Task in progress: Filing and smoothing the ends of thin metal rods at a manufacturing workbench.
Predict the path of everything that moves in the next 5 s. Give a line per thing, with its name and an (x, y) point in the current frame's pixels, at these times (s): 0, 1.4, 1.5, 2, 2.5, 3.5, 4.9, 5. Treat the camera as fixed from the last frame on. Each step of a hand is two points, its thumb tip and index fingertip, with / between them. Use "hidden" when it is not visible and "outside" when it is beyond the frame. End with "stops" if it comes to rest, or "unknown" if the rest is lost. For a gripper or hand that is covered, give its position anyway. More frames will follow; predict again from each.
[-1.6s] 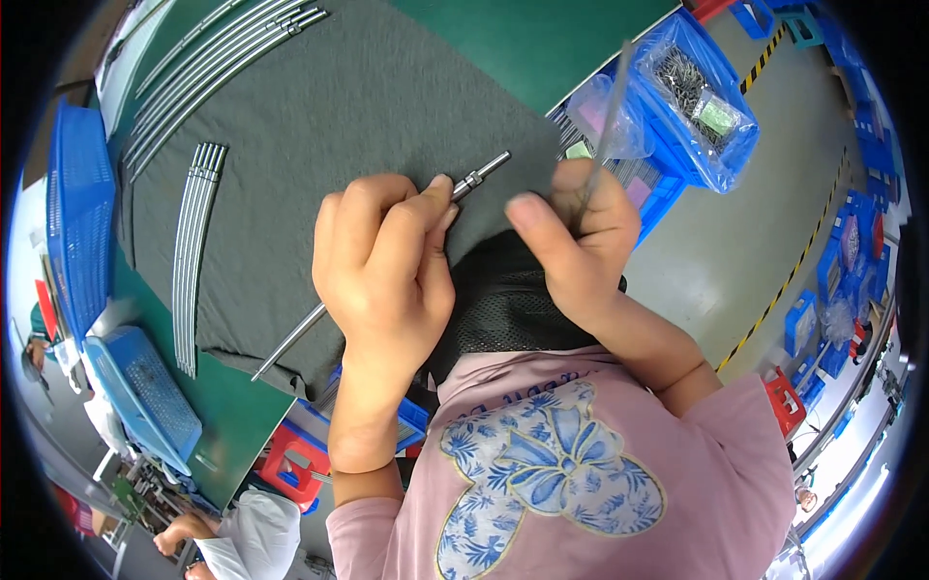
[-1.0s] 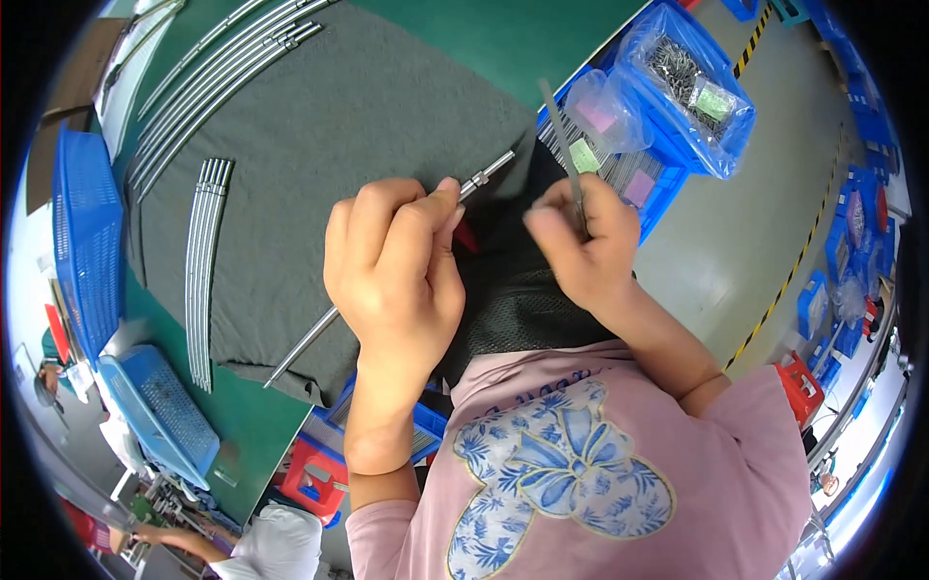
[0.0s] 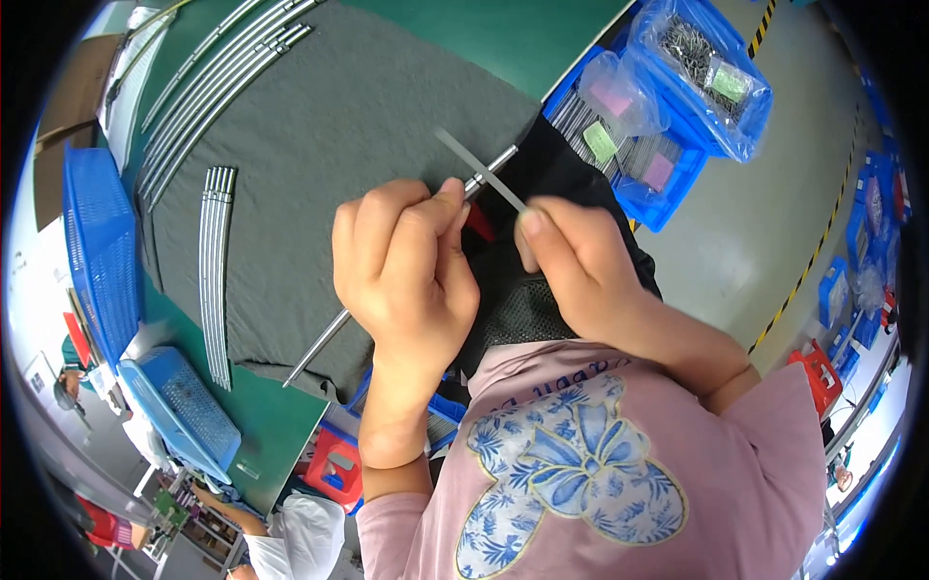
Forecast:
flat metal hand file: (483, 171) (490, 187) (491, 186) (583, 145) (567, 100) (474, 179) (481, 185) (471, 174)
right hand: (515, 209)/(521, 241) (525, 228)/(523, 272) (530, 220)/(526, 265) (583, 208)/(568, 229) (514, 170)/(518, 149) (515, 232)/(510, 234) (519, 241)/(519, 248) (514, 245)/(513, 248)

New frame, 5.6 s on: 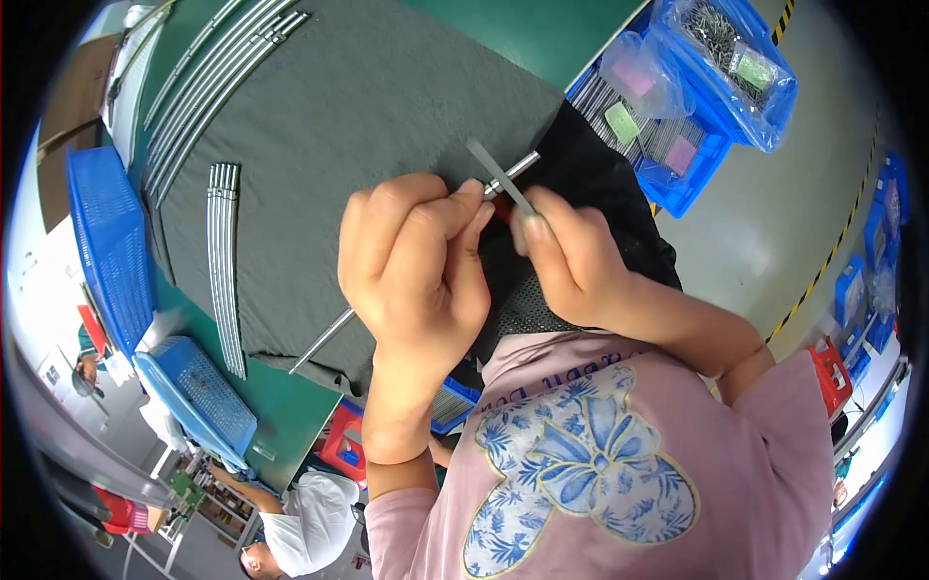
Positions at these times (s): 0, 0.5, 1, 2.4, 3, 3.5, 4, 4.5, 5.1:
flat metal hand file: (501, 177) (476, 159) (464, 157) (647, 105) (553, 103) (542, 91) (505, 144) (504, 145) (507, 164)
left hand: (471, 208)/(466, 200) (472, 208)/(464, 203) (470, 207)/(463, 202) (467, 200)/(460, 192) (470, 189)/(466, 184) (475, 193)/(470, 184) stops
right hand: (511, 228)/(510, 219) (503, 218)/(499, 197) (506, 217)/(506, 206) (508, 177)/(544, 170) (598, 178)/(590, 141) (618, 193)/(577, 127) (599, 232)/(542, 185) (593, 245)/(541, 193) (595, 254)/(541, 198)

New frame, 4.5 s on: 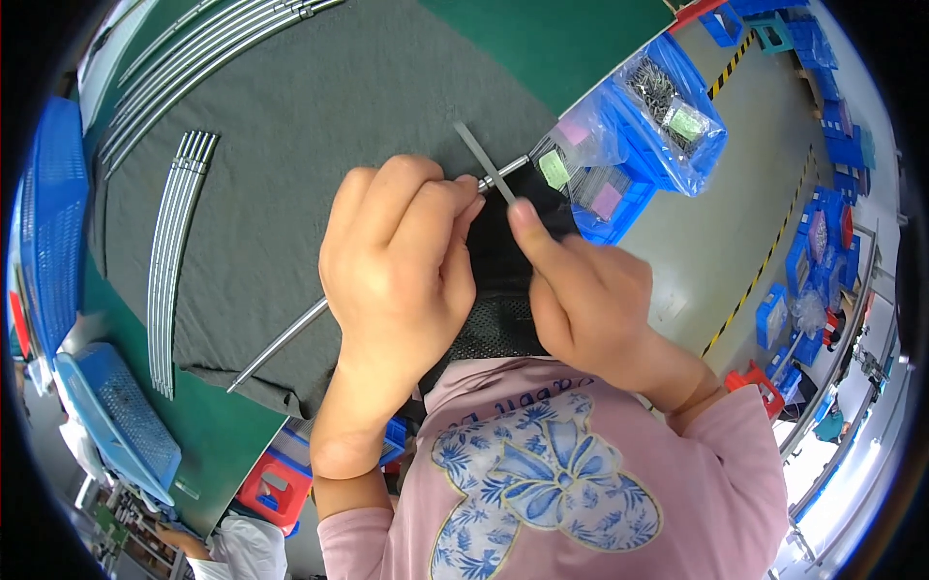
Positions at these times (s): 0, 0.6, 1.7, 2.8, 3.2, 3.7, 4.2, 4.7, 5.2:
flat metal hand file: (485, 161) (484, 180) (461, 142) (565, 195) (438, 90) (363, 14) outside outside outside
thin steel rod with collar: (318, 307) (315, 311) (316, 311) (297, 308) (435, 184) hidden hidden hidden hidden
left hand: (458, 206)/(463, 194) (455, 205)/(456, 196) (455, 206)/(456, 198) (440, 206)/(439, 196) (441, 198)/(414, 176) (403, 213)/(374, 208) (231, 27)/(225, 35) (237, 37)/(235, 28) (138, 161)/(130, 153)
right hand: (554, 260)/(519, 205) (555, 268)/(518, 209) (550, 255)/(513, 194) (575, 264)/(578, 205) (481, 121)/(514, 66) (406, 54)/(422, 46) (393, 16)/(408, 23) (411, 45)/(427, 47) (519, 30)/(510, 21)

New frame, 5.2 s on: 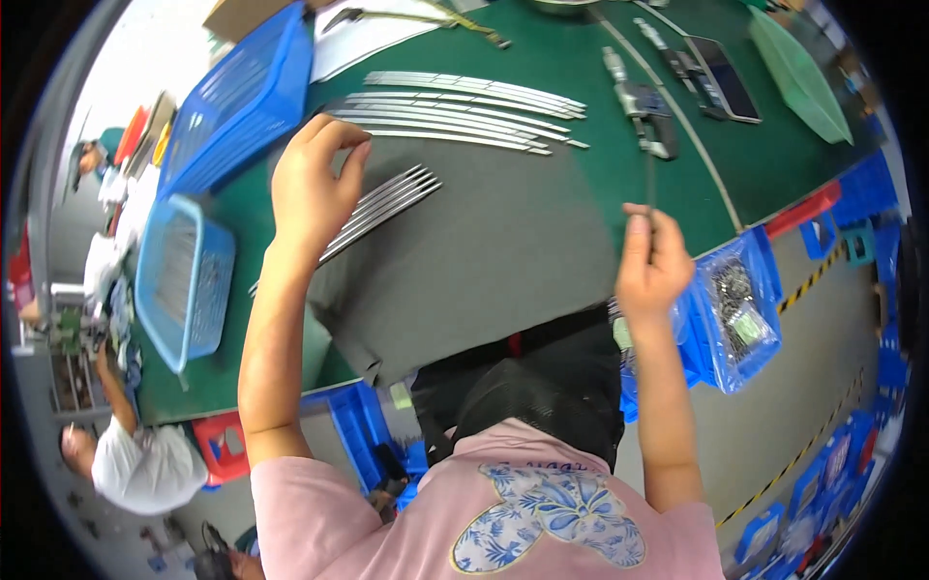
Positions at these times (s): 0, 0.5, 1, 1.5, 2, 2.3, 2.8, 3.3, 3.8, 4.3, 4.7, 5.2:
flat metal hand file: (650, 186) (641, 172) (631, 157) (591, 296) (572, 297) (575, 307) (572, 282) (575, 306) (577, 323) (569, 273) (579, 318) (573, 282)
thin steel rod with collar: (356, 236) (381, 214) (387, 259) (421, 311) (443, 305) stops
left hand: (369, 149)/(367, 139) (373, 225)/(366, 221) (388, 262)/(389, 254) (529, 299)/(532, 295) (548, 295)/(552, 288) stops
right hand: (632, 215)/(629, 207) (610, 213)/(610, 208) (636, 203)/(632, 190) (599, 339)/(590, 338) (580, 343)/(572, 340) (576, 347)/(573, 345) (571, 337)/(570, 330) (567, 349)/(571, 337) (563, 357)/(570, 344) (568, 345)/(575, 330) (577, 362)/(579, 350) (574, 354)/(577, 338)

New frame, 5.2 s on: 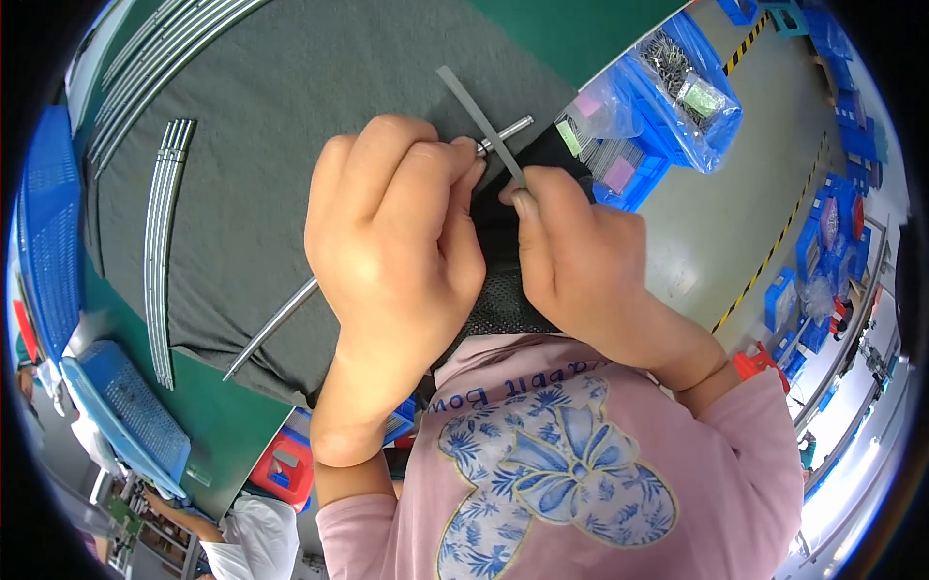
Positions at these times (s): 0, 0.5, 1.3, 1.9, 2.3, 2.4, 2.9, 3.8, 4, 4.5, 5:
flat metal hand file: (483, 125) (497, 146) (512, 167) (517, 187) (505, 165) (477, 131) (591, 101) (596, 102) (506, 134) (495, 141) (506, 128)
right hand: (533, 221)/(526, 199) (531, 212)/(523, 194) (521, 228)/(525, 203) (511, 239)/(524, 220) (527, 226)/(522, 205) (513, 209)/(510, 191) (550, 151)/(552, 126) (595, 166)/(602, 157) (548, 205)/(544, 193) (540, 205)/(539, 175) (542, 198)/(546, 159)

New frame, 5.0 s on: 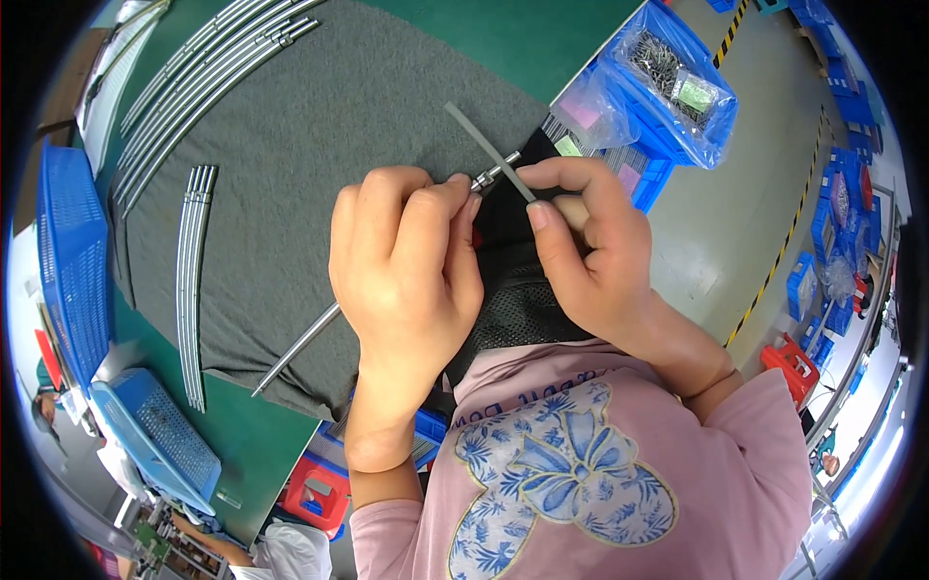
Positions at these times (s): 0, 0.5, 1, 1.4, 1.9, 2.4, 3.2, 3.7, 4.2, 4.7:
flat metal hand file: (492, 152) (525, 114) (527, 111) (565, 121) (528, 134) (622, 78) (483, 183) (478, 172) (470, 162) (509, 210)
thin steel rod with collar: (331, 313) (331, 312) (334, 311) (330, 315) (317, 342) (321, 341) (318, 313) (325, 309) stops
left hand: (459, 200)/(459, 192) (463, 200)/(459, 194) (467, 200)/(463, 195) (459, 203)/(453, 198) (467, 232)/(458, 220) (470, 235)/(464, 229) (455, 208)/(453, 198) (462, 210)/(462, 198) stops
right hand: (534, 213)/(532, 177) (505, 178)/(534, 160) (516, 173)/(537, 164) (528, 185)/(542, 158) (510, 210)/(510, 207) (590, 136)/(585, 151) (523, 232)/(516, 261) (509, 232)/(512, 262) (512, 223)/(495, 261) (519, 250)/(514, 276)

